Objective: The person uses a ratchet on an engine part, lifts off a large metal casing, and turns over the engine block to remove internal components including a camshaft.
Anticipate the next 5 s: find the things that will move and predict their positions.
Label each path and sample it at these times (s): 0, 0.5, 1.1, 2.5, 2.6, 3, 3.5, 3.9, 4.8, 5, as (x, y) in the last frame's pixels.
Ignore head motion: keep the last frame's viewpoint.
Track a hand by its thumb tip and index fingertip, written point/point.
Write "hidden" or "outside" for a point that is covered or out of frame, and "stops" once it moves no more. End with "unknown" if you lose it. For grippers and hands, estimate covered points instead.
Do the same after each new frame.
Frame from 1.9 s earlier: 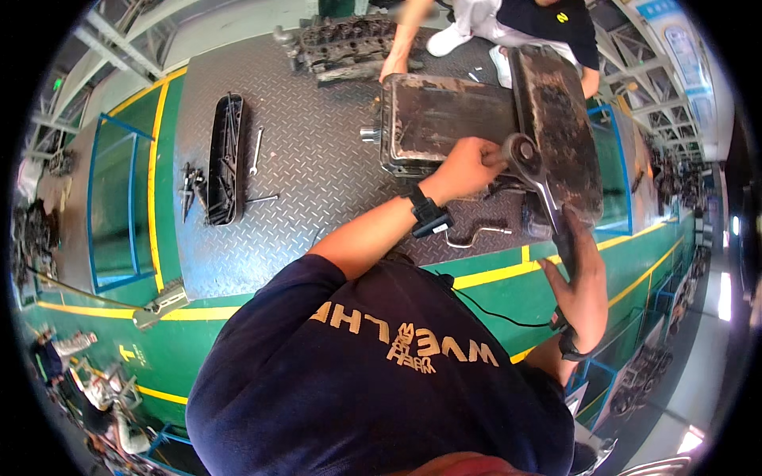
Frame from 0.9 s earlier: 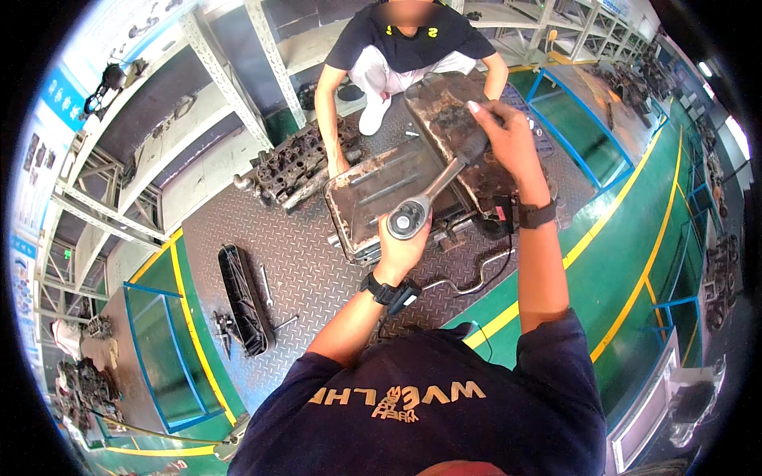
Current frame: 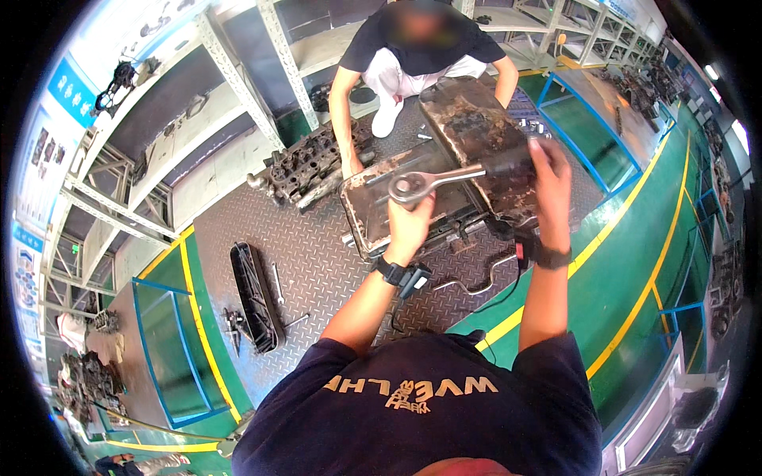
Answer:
ratchet wrench with extension bar: (467, 174) (471, 208) (450, 242) (450, 223) (447, 227) (440, 216) (354, 280) (316, 310) (317, 302) (289, 275)
left hand: (431, 191)/(426, 187) (430, 202)/(428, 201) (420, 195)/(415, 196) (417, 196)/(410, 202) (416, 196)/(408, 202) (415, 186)/(408, 190) (319, 252)/(317, 254) (302, 319)/(301, 318) (329, 457)/(335, 454) (324, 459)/(329, 457)
right hand: (535, 151)/(531, 146) (552, 207)/(551, 214) (503, 280)/(528, 268) (538, 239)/(536, 259) (533, 248)/(531, 267) (519, 238)/(519, 253) (417, 288)/(418, 277) (341, 312)/(347, 322) (344, 308)/(345, 292) (313, 291)/(312, 274)

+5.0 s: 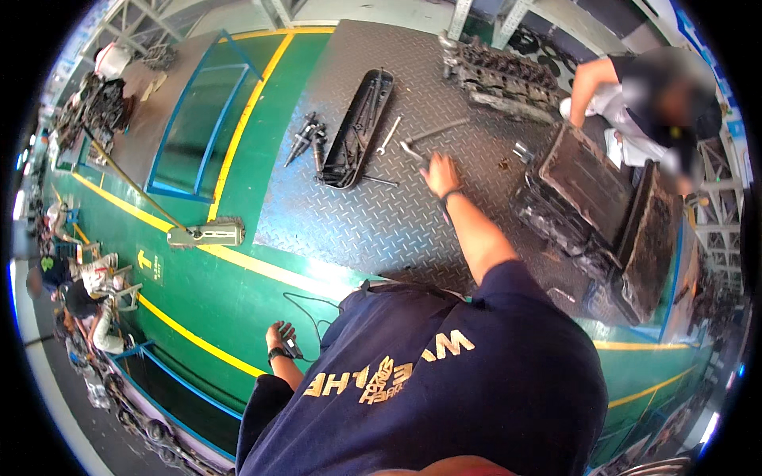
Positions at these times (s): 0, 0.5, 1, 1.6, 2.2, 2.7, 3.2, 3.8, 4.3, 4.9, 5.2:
left hand: (276, 320)/(281, 320) (300, 237)/(305, 237) (402, 233)/(399, 232) (417, 240)/(413, 238) (396, 232)/(391, 237) (395, 228)/(391, 233) (394, 229)/(391, 236) (382, 233)/(377, 237) (384, 237)/(379, 237) (389, 243)/(381, 241) (396, 245)/(392, 245)
right hand: (421, 171)/(433, 157) (446, 231)/(454, 229) (463, 365)/(466, 368) (475, 344)/(473, 349) (487, 330)/(485, 335) (489, 323)/(487, 327) (498, 312)/(497, 316) (495, 306)/(495, 311) (488, 312)/(490, 317) (498, 316)/(499, 319) (501, 338)/(502, 342)

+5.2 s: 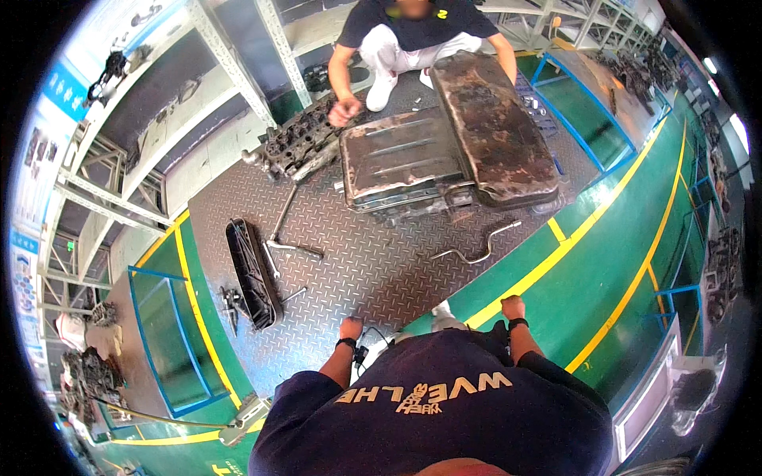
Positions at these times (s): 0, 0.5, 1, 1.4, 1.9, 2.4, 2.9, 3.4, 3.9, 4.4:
ratchet wrench with extension bar: (286, 246) (286, 246) (286, 246) (286, 246) (286, 246) (286, 246) (286, 246) (289, 248) (299, 330) (274, 400)
engine block with rusty oil pan: (446, 145) (446, 145) (446, 145) (446, 145) (446, 145) (448, 157) (453, 161) (470, 153) (468, 141) (466, 139)
left hand: (356, 321)/(355, 323) (385, 302)/(385, 303) (415, 276)/(413, 274) (415, 280)/(412, 276) (369, 253)/(362, 247) (359, 184)/(339, 184) (330, 223)/(316, 229) (319, 245)/(315, 256) (327, 350)/(330, 353) (292, 385)/(296, 384)
right hand: (500, 305)/(505, 306) (515, 325)/(517, 326) (522, 315)/(520, 318) (517, 295)/(516, 298) (518, 247)/(515, 251) (559, 164)/(553, 153) (555, 163)/(556, 158) (582, 164)/(582, 157) (579, 156)/(574, 150) (577, 153)/(574, 149)

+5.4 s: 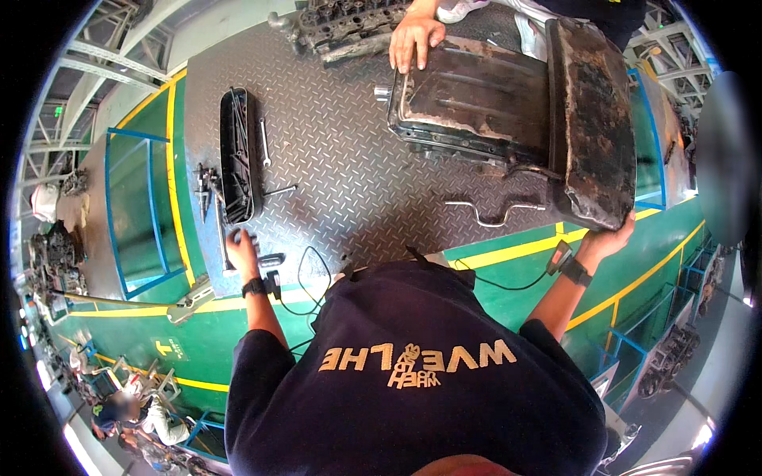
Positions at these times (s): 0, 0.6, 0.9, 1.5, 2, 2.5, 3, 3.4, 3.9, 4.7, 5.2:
engine block with rusty oil pan: (518, 125) (509, 116) (496, 112) (481, 102) (488, 104) (498, 113) (513, 104) (521, 141) (512, 109) (469, 70) (432, 77)
left hand: (246, 227)/(244, 227) (395, 80)/(369, 84) (375, 76)/(372, 92) (347, 78)/(347, 98) (356, 84)/(348, 104) (365, 63)/(347, 85) (378, 70)/(367, 92) (383, 94)/(378, 113) (364, 101)/(362, 115) (435, 23)/(444, 30) (344, 58)/(361, 70)
right hand: (634, 216)/(625, 199) (616, 214)/(613, 193) (600, 212)/(605, 193) (595, 203)/(610, 175) (618, 219)/(608, 175) (620, 212)/(614, 174) (632, 188)/(627, 158) (632, 225)/(630, 199) (658, 195)/(632, 158) (522, 165)/(518, 120) (598, 130)/(595, 120)

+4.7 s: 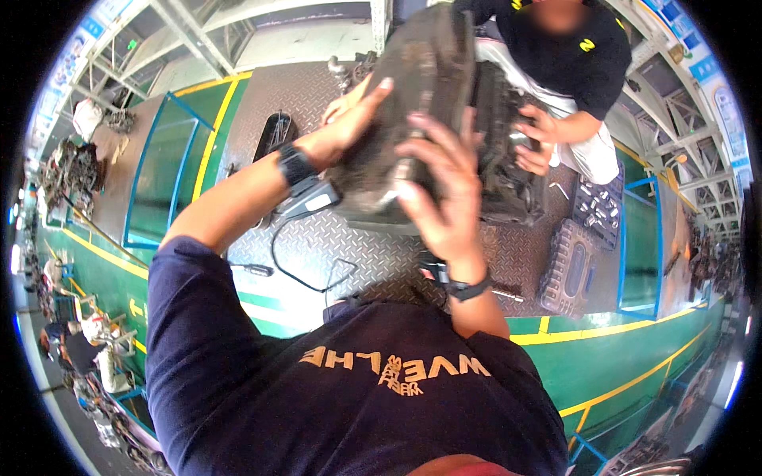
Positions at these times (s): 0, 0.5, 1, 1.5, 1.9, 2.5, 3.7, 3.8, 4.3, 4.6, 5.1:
engine block with rusty oil pan: (435, 131) (427, 133) (375, 137) (381, 140) (359, 126) (389, 138) (374, 129) (365, 129) (368, 137) (362, 148) (348, 173)
left hand: (384, 81)/(408, 91) (321, 100)/(341, 114) (294, 105)/(320, 113) (296, 108)/(321, 120) (243, 113)/(260, 116) (284, 124)/(245, 103) (278, 113)/(247, 117) (277, 113)/(246, 122) (275, 108)/(248, 114) (269, 104)/(247, 101) (280, 65)/(272, 58)
right hand: (401, 188)/(406, 153) (550, 197)/(553, 189) (514, 153)/(519, 135) (519, 150)/(523, 133) (491, 135)/(510, 124) (491, 143)/(480, 149) (493, 144)/(489, 136) (492, 145)/(485, 138) (495, 152)/(486, 148) (492, 185)/(485, 177) (449, 257)/(446, 247)

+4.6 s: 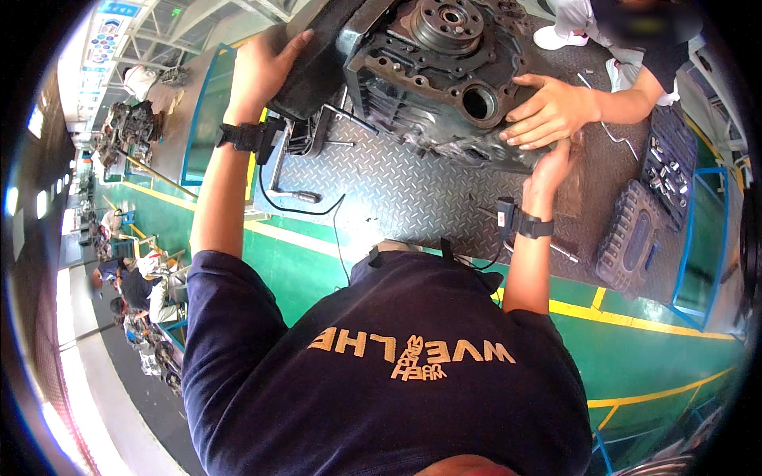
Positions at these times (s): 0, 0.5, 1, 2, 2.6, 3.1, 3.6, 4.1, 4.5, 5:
engine block with rusty oil pan: (417, 77) (400, 103) (408, 89) (425, 83) (428, 87) (400, 100) (362, 88) (392, 105) (402, 108) (406, 123)
left hand: (309, 36)/(287, 36) outside outside (402, 173)/(371, 124) (417, 169)/(375, 131) (360, 183)/(333, 129) (313, 105)/(327, 82) (326, 136)/(337, 94) (321, 137)/(335, 106) (284, 164)/(312, 155)
right hand: (565, 133)/(557, 123) (511, 205)/(510, 195) (491, 216)/(494, 205) (506, 171)/(510, 148) (512, 183)/(513, 160) (448, 227)/(476, 200) (327, 178)/(363, 155) (354, 232)/(380, 207) (363, 225)/(394, 207) (367, 238)/(403, 219)

